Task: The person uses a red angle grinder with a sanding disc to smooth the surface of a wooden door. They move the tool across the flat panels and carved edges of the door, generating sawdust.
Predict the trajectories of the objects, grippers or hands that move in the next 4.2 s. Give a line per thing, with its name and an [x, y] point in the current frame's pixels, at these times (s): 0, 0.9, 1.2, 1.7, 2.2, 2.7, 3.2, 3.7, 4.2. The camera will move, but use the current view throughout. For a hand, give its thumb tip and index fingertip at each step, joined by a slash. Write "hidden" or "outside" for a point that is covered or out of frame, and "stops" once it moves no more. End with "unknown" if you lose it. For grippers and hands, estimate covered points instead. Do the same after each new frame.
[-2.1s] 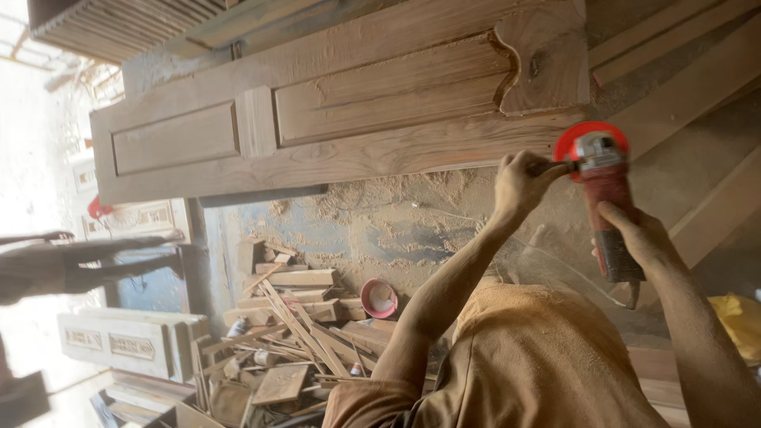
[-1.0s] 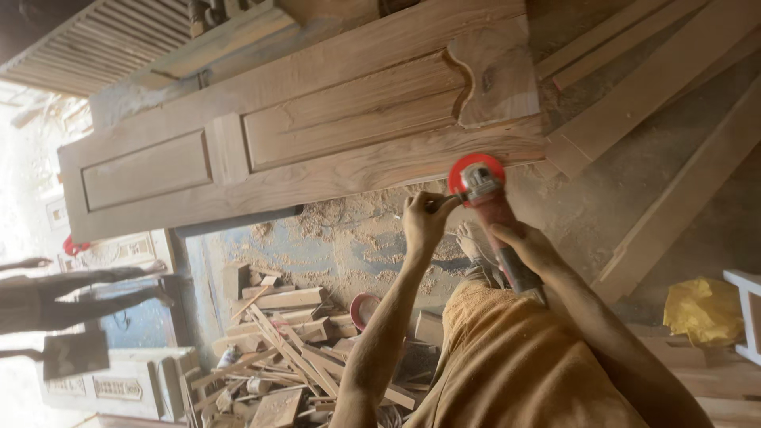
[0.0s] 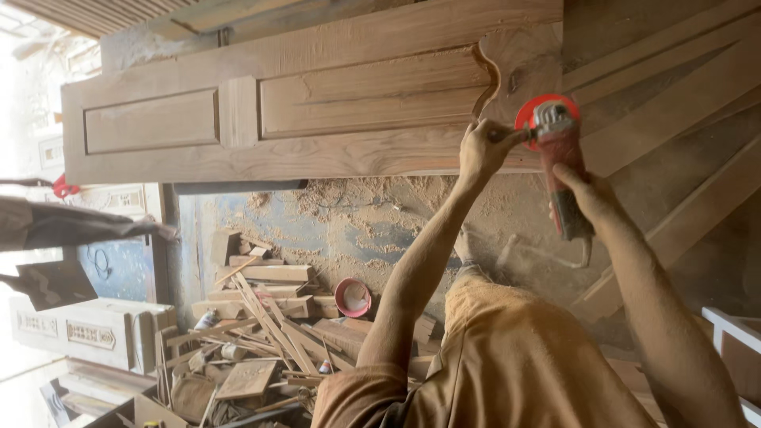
red angle grinder with sanding disc: [561, 159] [504, 193] [502, 187] [473, 209] [488, 197] [395, 195] [539, 193] [569, 103] [581, 113]
left hand: [525, 138]/[505, 139] [464, 181]/[446, 186] [470, 177]/[450, 183] [442, 189]/[421, 194] [455, 179]/[447, 185] [363, 190]/[353, 195] [504, 174]/[487, 175] [536, 85]/[510, 97] [547, 99]/[519, 110]
right hand: [558, 169]/[556, 187] [503, 204]/[507, 218] [506, 203]/[508, 220] [474, 212]/[481, 227] [484, 211]/[491, 223] [396, 206]/[410, 209] [538, 204]/[541, 218] [571, 105]/[570, 132] [587, 123]/[585, 147]

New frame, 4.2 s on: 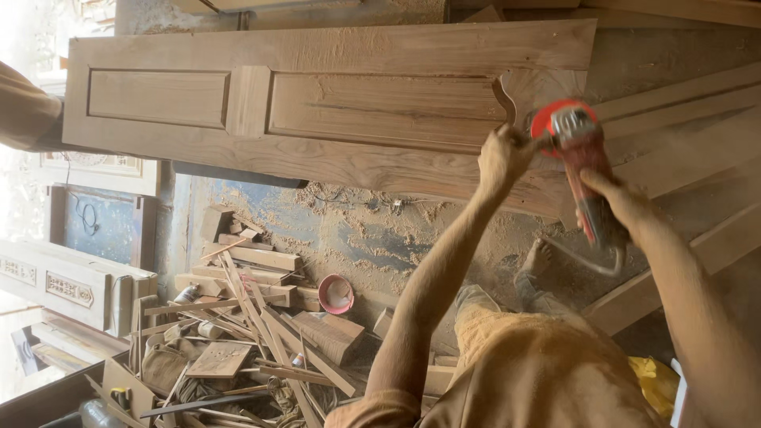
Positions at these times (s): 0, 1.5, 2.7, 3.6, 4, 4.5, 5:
red angle grinder with sanding disc: [583, 163] [536, 98] [540, 225] [559, 228] [545, 229] [556, 201] [582, 146]
left hand: [550, 143]/[523, 147] [504, 86]/[483, 103] [500, 219]/[480, 225] [520, 217]/[498, 226] [513, 221]/[489, 232] [517, 200]/[493, 209] [544, 138]/[517, 151]
right hand: [586, 175]/[581, 197] [543, 104]/[550, 126] [548, 238]/[552, 250] [565, 243]/[560, 253] [549, 246]/[557, 236] [565, 215]/[569, 225] [593, 158]/[585, 169]

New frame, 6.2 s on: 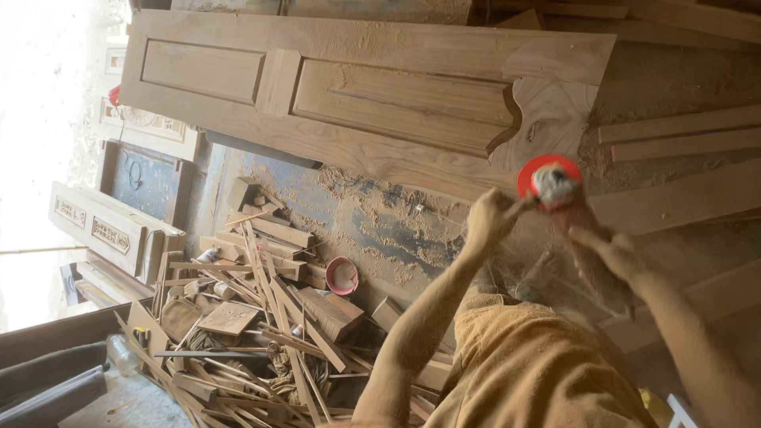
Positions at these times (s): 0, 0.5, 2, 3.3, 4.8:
red angle grinder with sanding disc: [571, 220] [551, 114] [550, 224] [317, 39] [401, 32]
left hand: [535, 202]/[504, 225] [515, 96]/[499, 109] [514, 202]/[495, 205] [281, 43]/[280, 47] [365, 33]/[358, 39]
right hand: [575, 232]/[577, 245] [553, 116]/[560, 145] [545, 238]/[543, 237] [313, 44]/[340, 66] [400, 39]/[420, 66]

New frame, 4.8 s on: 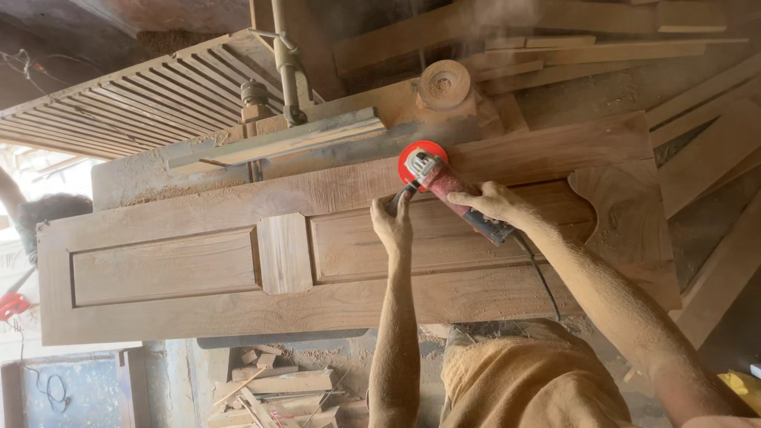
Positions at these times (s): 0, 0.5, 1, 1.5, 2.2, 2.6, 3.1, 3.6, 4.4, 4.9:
red angle grinder with sanding disc: [447, 187] [677, 161] [632, 216] [444, 214] [673, 234] [654, 210] [369, 248] [260, 248] [451, 212] [296, 204]
left hand: [407, 194]/[396, 198] [627, 145]/[599, 144] [585, 203]/[560, 200] [400, 222]/[390, 226] [619, 224]/[590, 219] [611, 195]/[582, 190] [333, 246]/[324, 249] [230, 251]/[227, 257] [422, 199]/[408, 197] [267, 204]/[263, 209]
right hand: [455, 198]/[472, 211] [684, 174]/[676, 197] [637, 233]/[635, 242] [449, 227]/[467, 238] [683, 249]/[675, 257] [664, 221]/[650, 232] [368, 260]/[388, 268] [254, 259]/[278, 260] [451, 221]/[462, 232] [294, 212]/[315, 224]

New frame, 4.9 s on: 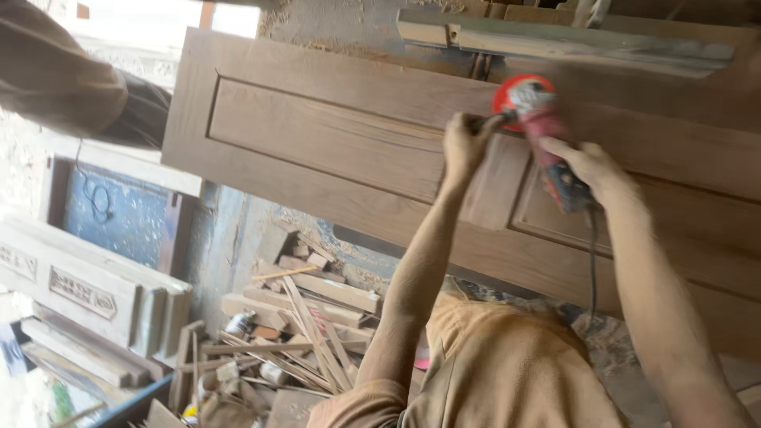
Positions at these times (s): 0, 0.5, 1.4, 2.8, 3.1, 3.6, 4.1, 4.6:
red angle grinder with sanding disc: [545, 134] [516, 136] [746, 189] [540, 81] outside [748, 118] [609, 101] [465, 102]
left hand: [502, 119]/[482, 124] [471, 122]/[452, 127] [722, 145]/[692, 138] [513, 36]/[496, 36] outside/[734, 18] [750, 53]/[720, 41] [601, 46]/[580, 38] [448, 59]/[435, 55]
right hand: [547, 143]/[551, 168] [518, 148]/[528, 173] [751, 193]/[716, 215] [535, 81]/[519, 106] outside/[743, 108] outside/[710, 136] [612, 100]/[581, 121] [452, 101]/[440, 125]

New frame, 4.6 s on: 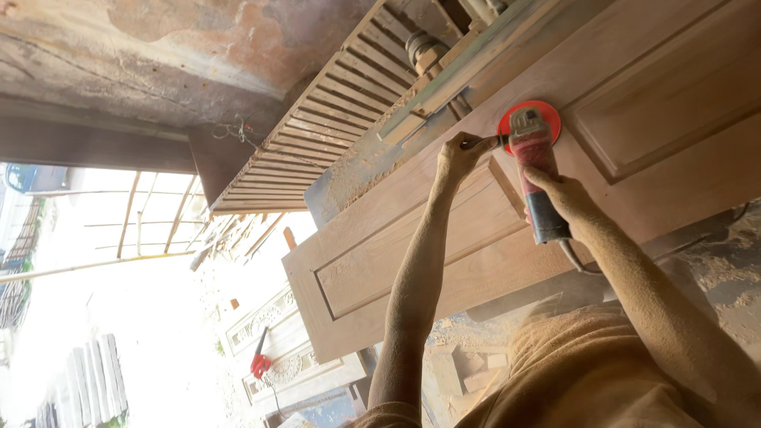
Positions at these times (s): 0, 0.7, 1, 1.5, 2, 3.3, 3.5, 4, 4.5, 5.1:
red angle grinder with sanding disc: [536, 160] [634, 56] [599, 92] [496, 184] [430, 257] [321, 342] [333, 338] [404, 317] [508, 286] [547, 277]
left hand: [494, 141]/[479, 145] [584, 31]/[562, 34] [553, 66]/[534, 69] [459, 163]/[447, 164] [403, 236]/[396, 232] [295, 352]/[300, 349] [307, 347]/[308, 345] [370, 321]/[366, 314] [459, 286]/[452, 278] [498, 266]/[488, 256]
right hand: [528, 170]/[530, 192] [630, 61]/[626, 91] [594, 101]/[588, 124] [486, 199]/[491, 214] [415, 273]/[425, 280] [315, 358]/[334, 354] [327, 354]/[348, 349] [407, 328]/[427, 328] [512, 297]/[532, 302] [547, 289]/[563, 291]

